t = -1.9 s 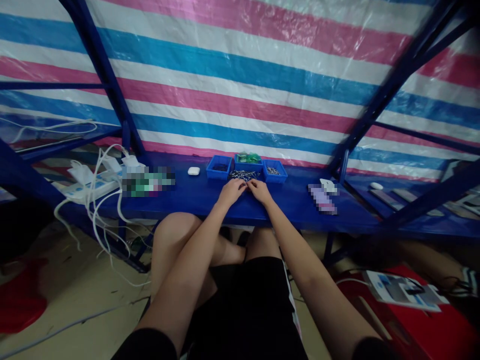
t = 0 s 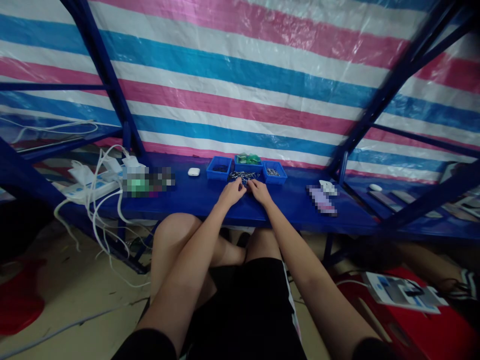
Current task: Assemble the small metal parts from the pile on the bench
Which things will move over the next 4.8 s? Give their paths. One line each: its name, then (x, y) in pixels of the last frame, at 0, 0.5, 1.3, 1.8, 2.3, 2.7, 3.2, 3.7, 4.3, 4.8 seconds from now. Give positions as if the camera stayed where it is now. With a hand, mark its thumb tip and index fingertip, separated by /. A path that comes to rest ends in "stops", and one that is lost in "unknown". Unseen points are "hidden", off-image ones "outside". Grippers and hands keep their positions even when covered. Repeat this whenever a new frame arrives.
right hand: (249, 181)/(247, 187) (247, 184)/(246, 186) (248, 186)/(247, 187) (259, 176)/(263, 168) (245, 189)/(244, 185) (251, 188)/(249, 187) (255, 185)/(255, 186) (248, 186)/(246, 187) stops

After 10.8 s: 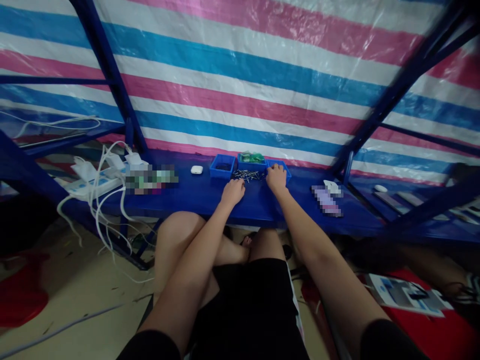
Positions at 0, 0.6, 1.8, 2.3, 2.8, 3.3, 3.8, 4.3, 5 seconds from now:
right hand: (270, 174)/(268, 171) (266, 173)/(265, 171) (253, 182)/(252, 182) (251, 188)/(248, 188) (253, 184)/(250, 183) (254, 184)/(252, 186) (252, 185)/(249, 188) (253, 184)/(251, 187) (248, 188)/(247, 186)

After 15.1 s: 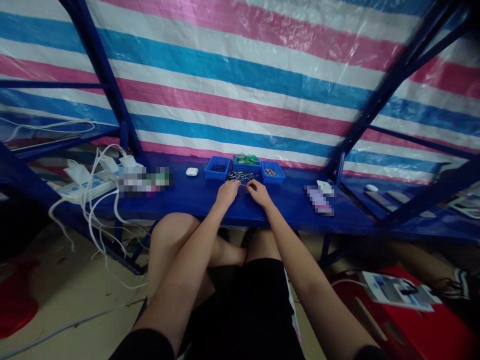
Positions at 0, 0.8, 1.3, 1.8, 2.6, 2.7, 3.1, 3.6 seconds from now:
right hand: (248, 187)/(246, 188) (259, 180)/(266, 170) (252, 185)/(253, 180) (251, 182)/(250, 183) (246, 187)/(243, 188) stops

